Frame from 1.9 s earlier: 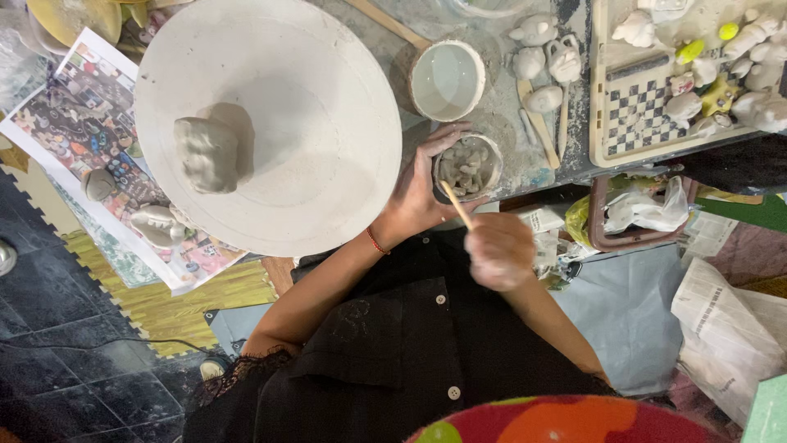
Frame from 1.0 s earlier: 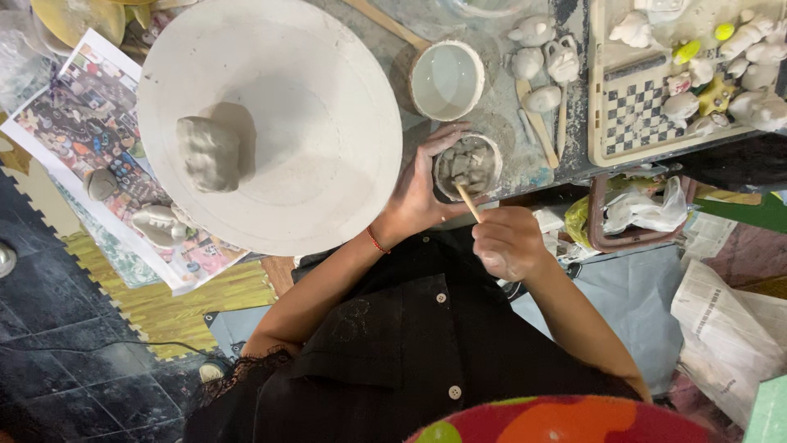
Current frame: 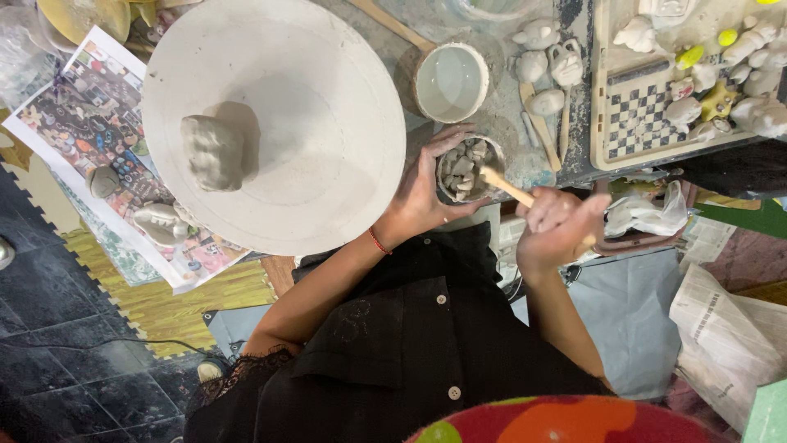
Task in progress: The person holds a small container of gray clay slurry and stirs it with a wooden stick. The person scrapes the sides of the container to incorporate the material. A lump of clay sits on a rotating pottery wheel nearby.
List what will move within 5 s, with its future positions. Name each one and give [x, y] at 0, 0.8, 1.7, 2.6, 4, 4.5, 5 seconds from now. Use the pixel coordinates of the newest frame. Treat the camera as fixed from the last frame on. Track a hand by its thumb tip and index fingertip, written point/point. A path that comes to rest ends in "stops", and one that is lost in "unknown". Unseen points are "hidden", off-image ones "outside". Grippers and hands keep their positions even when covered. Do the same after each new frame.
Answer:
wooden stirring stick: [514, 192] [491, 179] [474, 186] [472, 181] [468, 181] [462, 187] [471, 192]
right hand: [600, 210]/[551, 232] [484, 222]/[500, 237] [470, 234]/[476, 233] [520, 219]/[510, 231] [525, 241]/[510, 238] [512, 241]/[490, 247] [553, 251]/[518, 251]

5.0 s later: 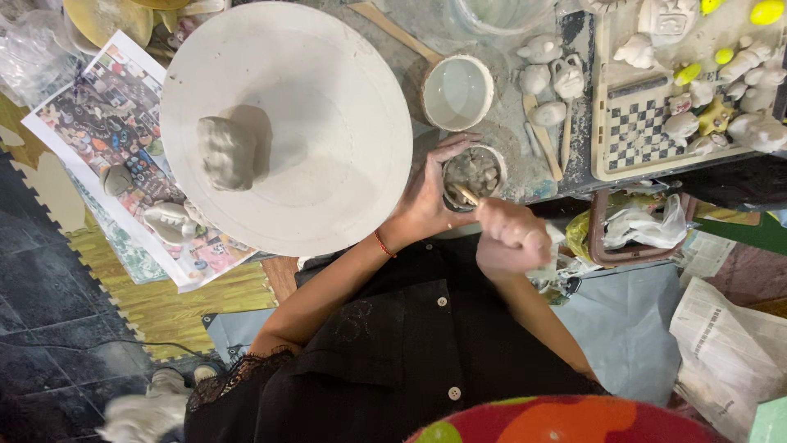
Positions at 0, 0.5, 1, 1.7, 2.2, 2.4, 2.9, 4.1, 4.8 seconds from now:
wooden stirring stick: [471, 198] [487, 181] [495, 177] [490, 180] [493, 167] [486, 162] [476, 181] [477, 172] [468, 171]
right hand: [550, 256]/[517, 256] [520, 239]/[510, 238] [525, 253]/[516, 249] [569, 234]/[539, 242] [519, 236]/[509, 236] [519, 221]/[503, 224] [539, 232]/[521, 239] [559, 210]/[520, 220] [494, 225]/[476, 225]

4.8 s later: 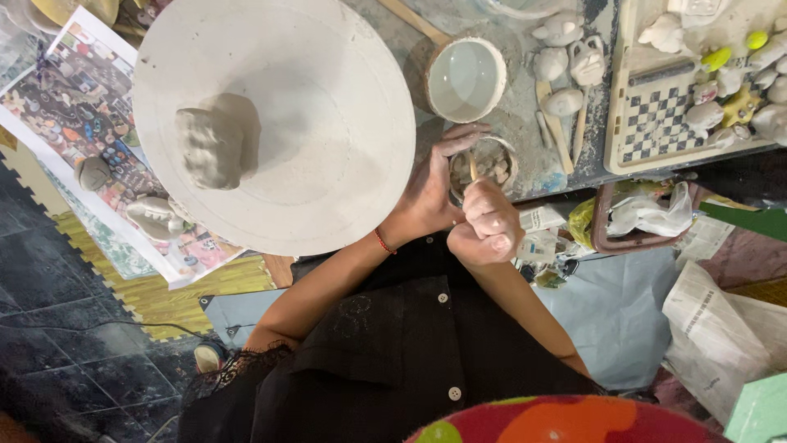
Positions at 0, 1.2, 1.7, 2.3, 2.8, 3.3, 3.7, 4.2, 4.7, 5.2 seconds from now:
wooden stirring stick: [475, 172] [489, 168] [520, 184] [511, 188] [498, 178] [502, 181] [515, 180] [508, 177] [512, 173] [493, 188]
left hand: [489, 212]/[472, 142] [488, 208]/[483, 138] [492, 207]/[478, 137] [489, 212]/[485, 131] stops
right hand: [501, 234]/[480, 229] [526, 247]/[522, 234] [626, 233]/[579, 242] [555, 261]/[529, 254] [550, 245]/[527, 237] [575, 255]/[567, 256] [629, 232]/[582, 255] [584, 219]/[554, 232] [624, 194]/[595, 216] [575, 230]/[537, 237]

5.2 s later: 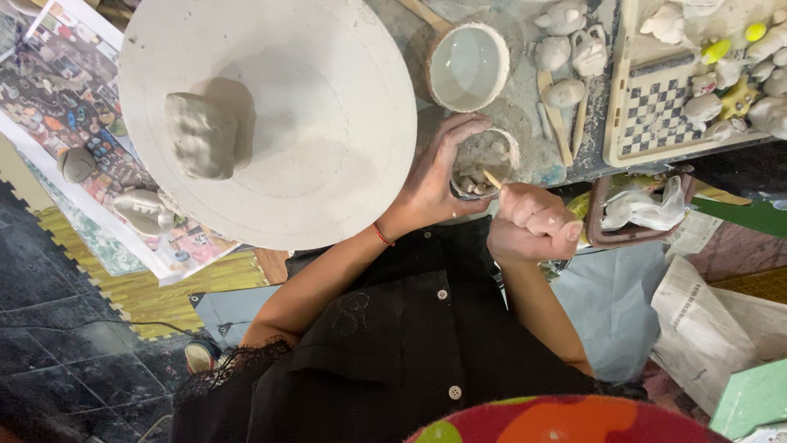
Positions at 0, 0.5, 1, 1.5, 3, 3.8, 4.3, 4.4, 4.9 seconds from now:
wooden stirring stick: [494, 181] [494, 178] [493, 182] [475, 192] [517, 171] [511, 181] [489, 179] stops
right hand: [578, 222]/[538, 230] [577, 226]/[539, 234] [611, 152]/[579, 191] [554, 211]/[534, 224] [629, 235]/[573, 238] [583, 250]/[567, 250] [532, 251]/[517, 236] [550, 245]/[522, 228] [559, 218]/[549, 220]

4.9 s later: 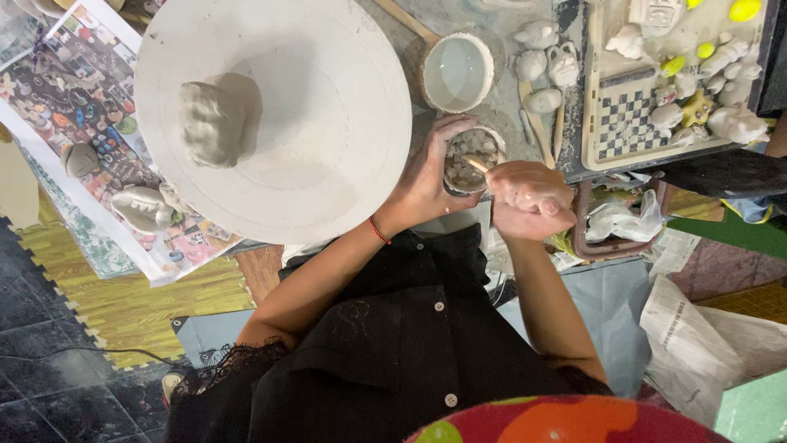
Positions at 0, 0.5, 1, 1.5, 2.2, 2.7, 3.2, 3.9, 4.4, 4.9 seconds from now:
wooden stirring stick: [480, 166] [481, 167] [479, 172] [474, 174] [481, 168] [476, 170] [477, 169] [481, 164] [505, 175] [516, 177]
right hand: [544, 200]/[535, 208] [559, 190]/[533, 206] [527, 219]/[519, 227] [501, 236]/[496, 232] [549, 203]/[537, 206] [541, 217]/[520, 222] [551, 203]/[519, 218] [568, 156]/[544, 190] [558, 157]/[547, 177] [515, 160]/[556, 168]

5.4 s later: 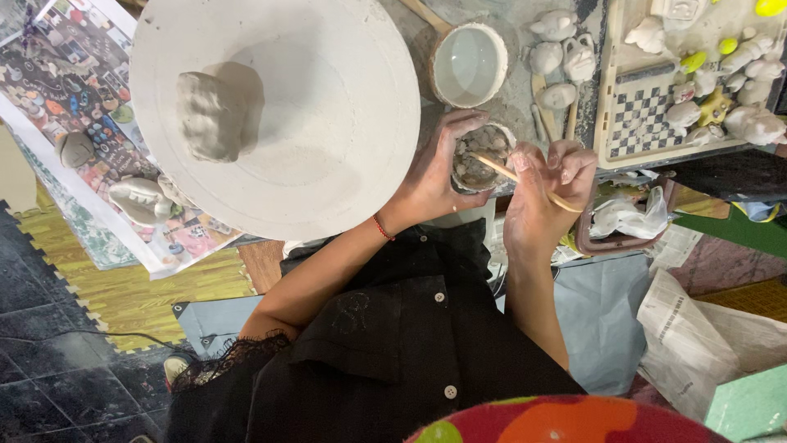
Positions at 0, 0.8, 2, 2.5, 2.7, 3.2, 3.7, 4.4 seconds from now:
wooden stirring stick: [523, 181] [521, 182] [486, 166] [494, 164] [497, 159] [484, 176] [487, 178] [471, 174]
right hand: [518, 160]/[562, 172] [507, 162]/[551, 172] [537, 211]/[538, 220] [596, 185]/[551, 210] [615, 155]/[565, 183] [594, 208]/[539, 217] [613, 206]/[557, 214] [577, 180]/[528, 202]

